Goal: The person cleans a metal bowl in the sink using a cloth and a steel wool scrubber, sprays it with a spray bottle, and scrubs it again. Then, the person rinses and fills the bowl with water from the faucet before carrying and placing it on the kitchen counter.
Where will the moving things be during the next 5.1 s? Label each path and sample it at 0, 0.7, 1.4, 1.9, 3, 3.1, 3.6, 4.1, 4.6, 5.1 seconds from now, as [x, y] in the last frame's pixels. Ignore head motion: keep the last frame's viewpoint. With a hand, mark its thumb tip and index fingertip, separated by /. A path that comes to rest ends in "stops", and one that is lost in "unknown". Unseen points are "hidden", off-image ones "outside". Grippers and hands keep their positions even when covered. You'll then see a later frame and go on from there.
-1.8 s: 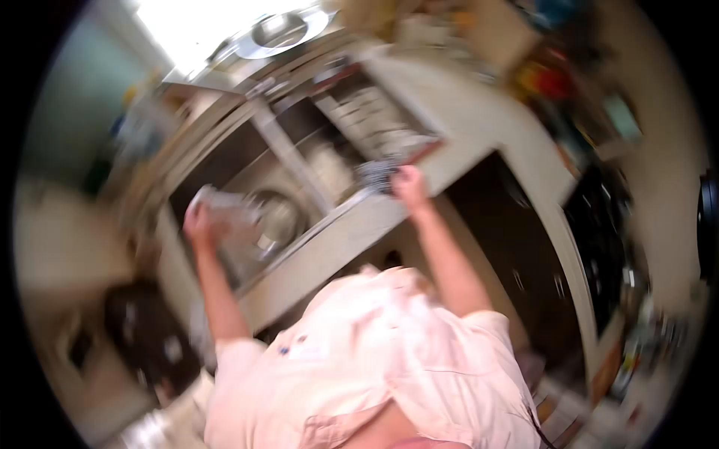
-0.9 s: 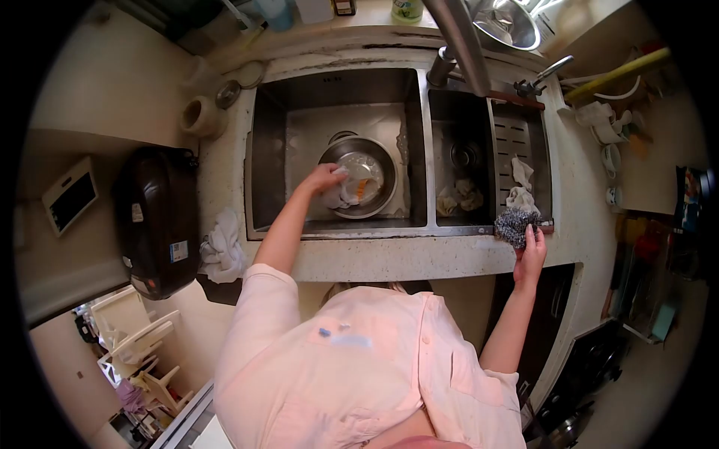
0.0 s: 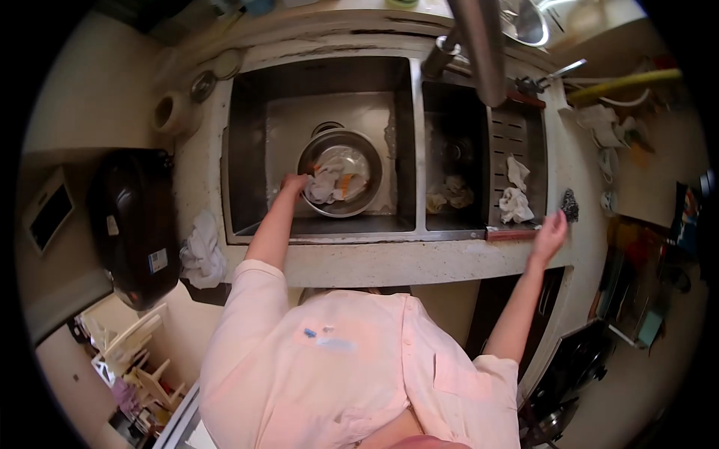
stainless steel bowl: [339, 173] [346, 156] [331, 158] [347, 152] [367, 155] [364, 153] [353, 145] [348, 125] [354, 125] [354, 127]
white cloth with orange patch: [333, 181] [329, 161] [540, 146] [513, 144] stops
steel swivel faucet spout: [483, 54] [483, 54] [483, 54] [483, 54] [467, 29] [464, 22] [452, 31] [453, 39] stops
left hand: [306, 173]/[301, 178] [303, 174]/[304, 186] [307, 197]/[315, 199] [322, 192]/[331, 193] [334, 196]/[343, 204] [332, 197]/[342, 202] [329, 188]/[337, 186] [326, 170]/[336, 169] stops
right hand: [549, 215]/[555, 211] [322, 188]/[321, 158] [554, 159]/[555, 143] [466, 51]/[476, 56] [508, 32]/[460, 41] [511, 34]/[444, 44] [443, 22]/[413, 29] [467, 61]/[476, 62] [471, 66]/[467, 71] [461, 76]/[461, 87]

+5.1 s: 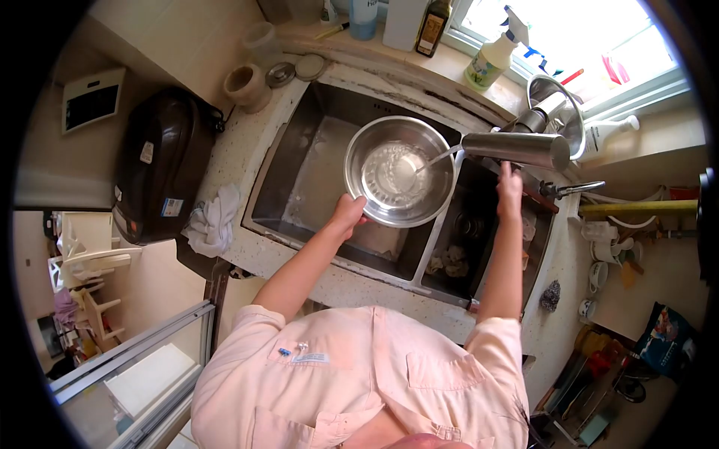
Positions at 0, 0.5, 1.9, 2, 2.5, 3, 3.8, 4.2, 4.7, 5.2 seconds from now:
stainless steel bowl: [400, 172] [384, 172] [392, 172] [393, 170] [391, 166] [426, 160] [396, 179] [363, 191] [364, 196] [328, 173]
steel wool scrubber: [550, 296] [550, 296] [550, 296] [550, 296] [550, 296] [550, 296] [550, 296] [554, 290] [389, 215] [307, 190]
left hand: [364, 200]/[371, 203] [354, 191]/[355, 196] [339, 163]/[346, 139] [339, 158]/[343, 142] [345, 150]/[359, 151] [426, 146]/[427, 146] [385, 173]/[389, 173] [344, 172]/[351, 181] [338, 181]/[345, 200] [296, 177]/[292, 201]
right hand: [501, 163]/[498, 172] [428, 196]/[428, 184] [443, 184]/[429, 179] [444, 190]/[428, 181] [435, 201]/[433, 199] [508, 174]/[516, 174] [501, 186]/[517, 178] [543, 286]/[551, 285] [391, 232]/[400, 219] [324, 186]/[326, 180]

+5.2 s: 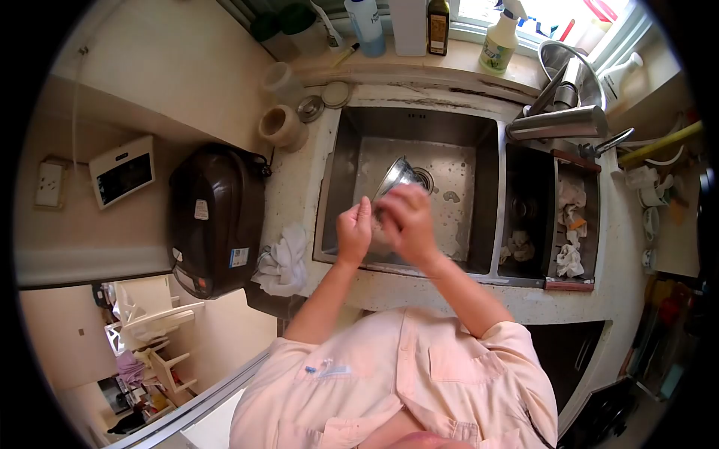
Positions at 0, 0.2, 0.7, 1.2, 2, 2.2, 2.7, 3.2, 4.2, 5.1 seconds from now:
stainless steel bowl: [395, 189] [390, 206] [401, 209] [400, 210] [416, 186] [404, 207] [424, 200] [421, 193] [433, 214] [437, 216]
steel wool scrubber: [383, 209] [405, 179] [422, 169] [422, 173] [429, 169] [430, 168] [450, 160] [415, 193] [458, 173] [461, 178]
left hand: [366, 199]/[367, 223] [367, 196]/[366, 219] [372, 197]/[373, 219] [367, 192]/[373, 217] [367, 195]/[370, 220] [356, 197]/[367, 219] [394, 183]/[394, 199] [393, 194]/[392, 208] [394, 202]/[392, 222] [407, 192]/[408, 209]
right hand: [397, 201]/[398, 196] [399, 193]/[400, 185] [413, 171]/[416, 166] [411, 185]/[414, 179] [390, 190]/[391, 184] [431, 156]/[431, 153] [441, 158]/[442, 151] [424, 182]/[425, 170] [448, 169]/[449, 160] [451, 168]/[453, 166]

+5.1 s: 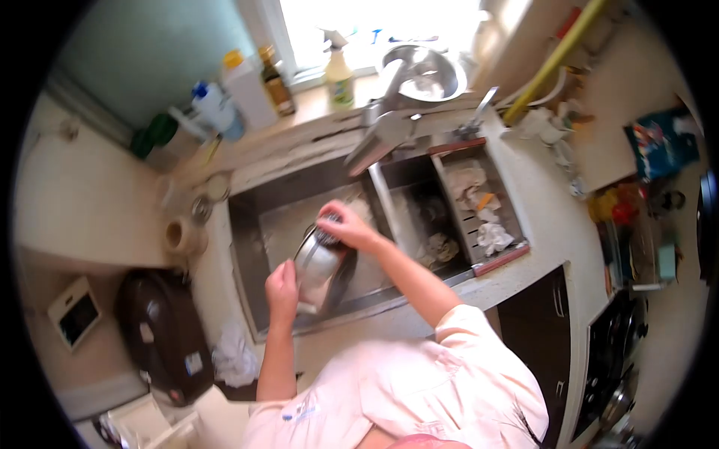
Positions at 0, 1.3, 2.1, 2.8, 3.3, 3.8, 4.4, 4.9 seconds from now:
stainless steel bowl: [325, 269] [309, 274] [322, 266] [312, 271] [307, 249] [318, 277] [309, 292] [304, 285]
steel wool scrubber: [328, 229] [314, 231] [341, 217] [316, 232] [288, 269] stops
left hand: [288, 261]/[298, 274] [279, 272]/[289, 286] [283, 261]/[293, 273] [290, 270]/[293, 285] [282, 274]/[288, 288] [285, 268]/[290, 284] [283, 274]/[290, 287] [281, 280]/[286, 294]
right hand: [320, 222]/[324, 218] [309, 225]/[310, 223] [333, 206]/[333, 207] [312, 228]/[315, 225] [290, 253]/[293, 244] [329, 221]/[319, 212] [308, 243]/[309, 241] [304, 254]/[305, 251]

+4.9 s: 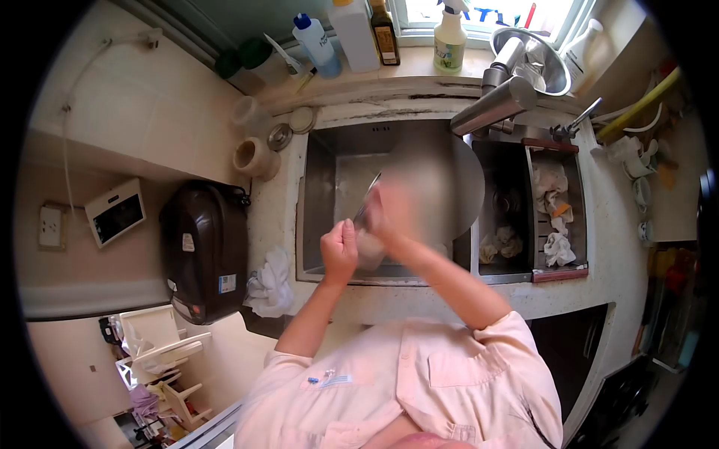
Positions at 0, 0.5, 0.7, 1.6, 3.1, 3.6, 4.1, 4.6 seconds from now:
stainless steel bowl: [372, 233] [382, 229] [374, 236] [388, 215] [391, 209] [381, 207] [373, 219] [374, 217]
steel wool scrubber: [364, 217] hidden hidden [401, 175] [413, 170] [400, 168] [382, 190] [389, 177]
left hand: [350, 221]/[350, 237] [350, 232]/[350, 248] [350, 223]/[352, 241] [360, 211]/[360, 227] [350, 200]/[353, 216] [355, 193]/[359, 210] [346, 197]/[357, 212] [341, 199]/[354, 213]
right hand: [381, 201]/[384, 199] [389, 178]/[394, 175] [372, 194]/[378, 183] [395, 168]/[399, 170] [405, 153]/[406, 160] [397, 167]/[407, 153] [376, 187]/[379, 185] [374, 181]/[377, 180]

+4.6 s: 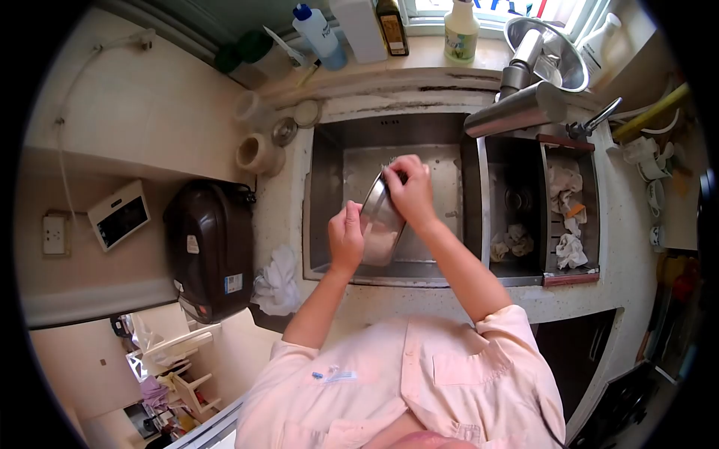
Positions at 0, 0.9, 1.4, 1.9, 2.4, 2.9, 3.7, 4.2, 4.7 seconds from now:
stainless steel bowl: [381, 220] [392, 223] [404, 209] [406, 212] [395, 219] [386, 211] [347, 207] [377, 209] [400, 224]
steel wool scrubber: [397, 178] [411, 176] [444, 161] [439, 154] [412, 178] [382, 211] [332, 218] [360, 236] [380, 251]
pale yellow spray bottle: [461, 33] [461, 33] [461, 33] [461, 33] [461, 33] [461, 33] [443, 57] [460, 260] [474, 283]
left hand: [346, 202]/[360, 215] [356, 216]/[359, 232] [359, 210]/[368, 213] [376, 205]/[384, 209] [377, 205]/[383, 219] [373, 203]/[379, 202] [320, 213]/[326, 206] [350, 224]/[354, 214] [373, 239]/[376, 231]
right hand: [381, 182]/[385, 182] [402, 171]/[403, 169] [432, 155]/[437, 153] [425, 153]/[433, 148] [403, 179]/[404, 170] [427, 127]/[438, 103] [416, 34]/[413, 18] [425, 248]/[421, 231] [433, 266]/[445, 257]

